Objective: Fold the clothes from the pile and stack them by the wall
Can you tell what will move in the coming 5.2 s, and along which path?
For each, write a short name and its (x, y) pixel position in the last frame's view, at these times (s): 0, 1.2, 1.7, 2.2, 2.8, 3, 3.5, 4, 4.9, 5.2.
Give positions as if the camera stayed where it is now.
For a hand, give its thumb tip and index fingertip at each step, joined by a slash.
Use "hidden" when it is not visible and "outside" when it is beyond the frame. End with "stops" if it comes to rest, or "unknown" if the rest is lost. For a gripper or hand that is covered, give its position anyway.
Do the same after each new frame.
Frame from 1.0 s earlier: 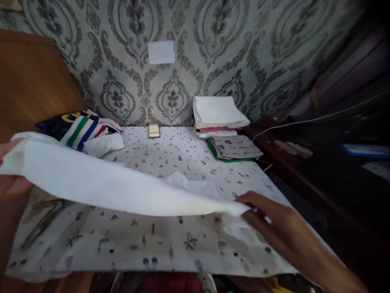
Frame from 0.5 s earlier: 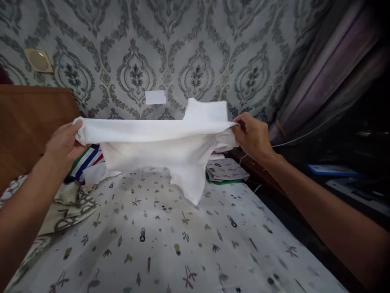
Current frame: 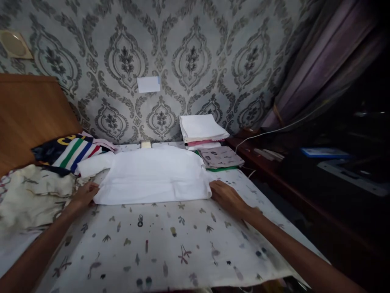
white T-shirt: (154, 177) (158, 203) (157, 209) (159, 221) (169, 209) (170, 211) (164, 208) (157, 204) (155, 226) (151, 223)
right hand: (212, 189)/(210, 194) (244, 271)/(241, 274) outside (236, 229)/(232, 230) (237, 204)/(237, 206) (238, 201)/(236, 203) (187, 169)/(184, 166) (181, 153)/(179, 153) (192, 184)/(188, 171) (201, 179)/(204, 179)

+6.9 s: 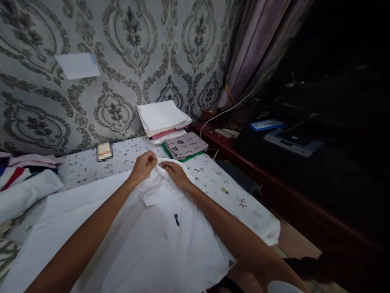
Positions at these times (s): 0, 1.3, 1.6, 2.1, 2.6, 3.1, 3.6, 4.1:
white T-shirt: (128, 228) (133, 236) (136, 238) (133, 234) (125, 241) (121, 240) (117, 239) (111, 239)
left hand: (157, 160)/(155, 161) (101, 182)/(105, 177) (81, 190)/(87, 183) (53, 197)/(55, 196) (47, 196)/(48, 193) (124, 198)/(128, 192) (152, 193)/(158, 196) (159, 230)/(163, 233)
right hand: (166, 168)/(161, 166) (177, 167)/(173, 160) (179, 165)/(175, 163) (163, 170)/(161, 167) (162, 173)/(162, 166) (177, 164)/(176, 166) (176, 162)/(178, 163) (175, 163)/(176, 162)

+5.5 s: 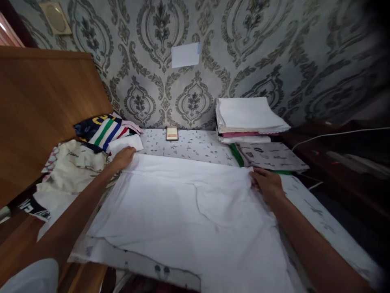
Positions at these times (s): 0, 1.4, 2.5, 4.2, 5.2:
white T-shirt: (183, 213) (176, 210) (178, 189) stops
folded mauve and green clothes: (268, 157) (268, 157) (274, 155) (200, 130) (201, 129)
left hand: (130, 153)/(134, 153) (149, 161)/(149, 154) (266, 145)/(260, 146) unknown
right hand: (246, 171)/(246, 167) (239, 178)/(235, 171) (277, 155)/(284, 155) (202, 131)/(203, 127) (190, 133)/(191, 128)

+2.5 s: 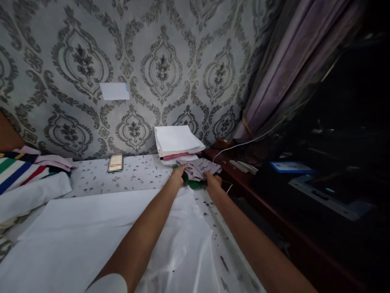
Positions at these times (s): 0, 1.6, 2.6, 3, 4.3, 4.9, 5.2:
white T-shirt: (113, 240) (113, 240) (113, 240) (113, 240) (103, 264) (101, 269) (88, 287)
folded mauve and green clothes: (199, 172) (145, 155) (144, 156) (143, 156) (140, 161) stops
smartphone: (116, 163) (116, 163) (113, 160) (104, 162) (97, 168) stops
right hand: (202, 171)/(207, 170) (146, 156)/(148, 152) (134, 160)/(137, 155) (136, 159)/(137, 154) (189, 189)/(189, 186) outside unknown

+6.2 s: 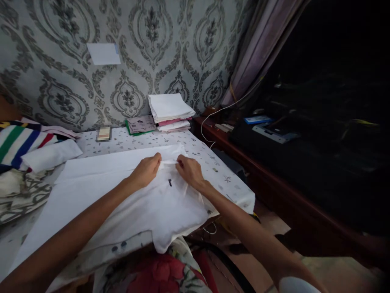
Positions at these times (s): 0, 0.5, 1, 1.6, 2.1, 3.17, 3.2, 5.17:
white T-shirt: (125, 195) (125, 196) (124, 195) (121, 196) (119, 196) (124, 194) (123, 194) (140, 191)
left hand: (160, 162)/(161, 165) (140, 156)/(143, 153) (148, 177)/(146, 170) (160, 166)/(156, 156) (177, 166)/(180, 164) (191, 170)/(196, 174) (192, 171)/(197, 174) (84, 241)/(105, 225)
right hand: (179, 164)/(177, 166) (185, 156)/(186, 160) (177, 168)/(180, 175) (170, 149)/(173, 144) (196, 188)/(200, 191) (206, 214)/(207, 219) (205, 215)/(205, 218) (210, 222)/(209, 226)

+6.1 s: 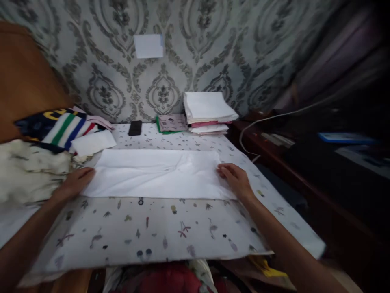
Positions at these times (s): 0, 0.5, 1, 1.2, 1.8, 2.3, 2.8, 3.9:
right hand: (221, 166)/(221, 168) (195, 174)/(192, 168) (179, 174)/(175, 170) (157, 173)/(155, 173) (159, 168)/(157, 171) (156, 171)/(151, 169) (149, 185)/(144, 178) (159, 168)/(159, 172)

